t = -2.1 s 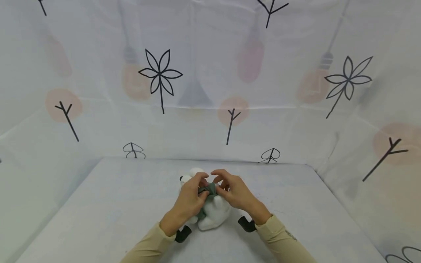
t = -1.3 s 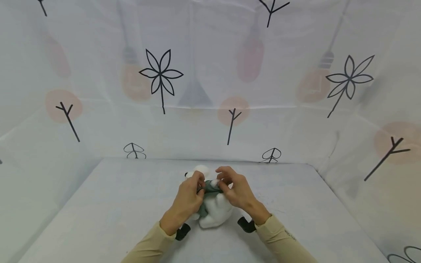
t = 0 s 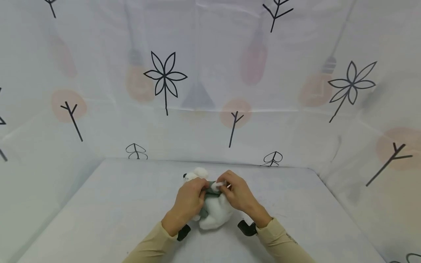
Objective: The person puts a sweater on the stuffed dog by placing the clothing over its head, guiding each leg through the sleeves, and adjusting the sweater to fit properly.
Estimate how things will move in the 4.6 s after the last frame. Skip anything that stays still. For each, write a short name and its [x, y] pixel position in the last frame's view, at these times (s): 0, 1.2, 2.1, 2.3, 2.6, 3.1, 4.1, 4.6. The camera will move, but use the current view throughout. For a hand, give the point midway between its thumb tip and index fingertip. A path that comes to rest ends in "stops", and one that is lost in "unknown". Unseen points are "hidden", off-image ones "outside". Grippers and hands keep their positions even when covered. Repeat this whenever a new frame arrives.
white stuffed dog: [210, 200] [208, 172] [212, 178] stops
small green sweater: [210, 193] [210, 177] [212, 194] [211, 190] [211, 189] [214, 190] [210, 188] [210, 187]
left hand: [213, 190] [206, 180] [208, 187] [203, 182] [205, 181] [215, 192] [209, 184] [212, 187]
right hand: [223, 186] [231, 181] [226, 188] [229, 185] [227, 184] [226, 185] [223, 185] [222, 183]

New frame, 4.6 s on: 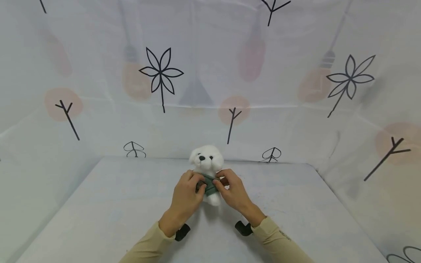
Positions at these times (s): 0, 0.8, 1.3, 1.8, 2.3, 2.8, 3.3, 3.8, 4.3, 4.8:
white stuffed dog: [208, 173] [201, 170] [200, 171] [209, 176] [208, 175] [204, 176] [197, 176] [196, 177] [206, 184] [207, 185]
small green sweater: [208, 184] [201, 179] [198, 179] [204, 181] [205, 179] [205, 184] [200, 183] [199, 183] [207, 190] [208, 190]
left hand: [210, 184] [212, 184] [205, 181] [204, 179] [200, 178] [208, 181] [201, 183] [197, 183] [203, 185] [206, 184]
right hand: [220, 181] [215, 180] [215, 182] [221, 177] [220, 179] [215, 184] [212, 186] [213, 183] [218, 183] [221, 183]

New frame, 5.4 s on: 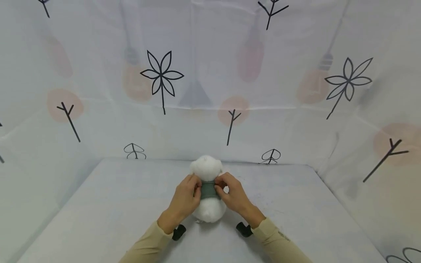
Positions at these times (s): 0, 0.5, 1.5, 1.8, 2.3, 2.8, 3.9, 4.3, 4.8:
white stuffed dog: [208, 187] [207, 183] [207, 181] stops
left hand: [206, 189] [206, 200] [203, 202] [206, 193] [207, 187] [206, 191] [208, 200] [199, 188] [199, 174]
right hand: [222, 187] [220, 199] [226, 202] [222, 191] [217, 190] [218, 184] [224, 180] [223, 176] [216, 178]

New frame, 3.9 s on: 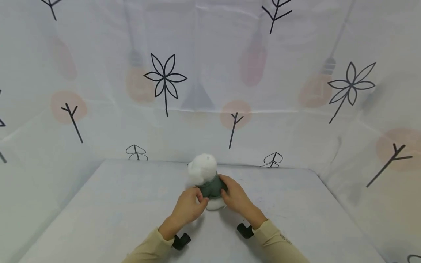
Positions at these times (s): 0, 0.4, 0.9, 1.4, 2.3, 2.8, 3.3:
small green sweater: [212, 188] [213, 189] [212, 189] [211, 192] [212, 197] stops
left hand: [210, 202] [201, 190] [201, 176] [199, 176] [204, 177] stops

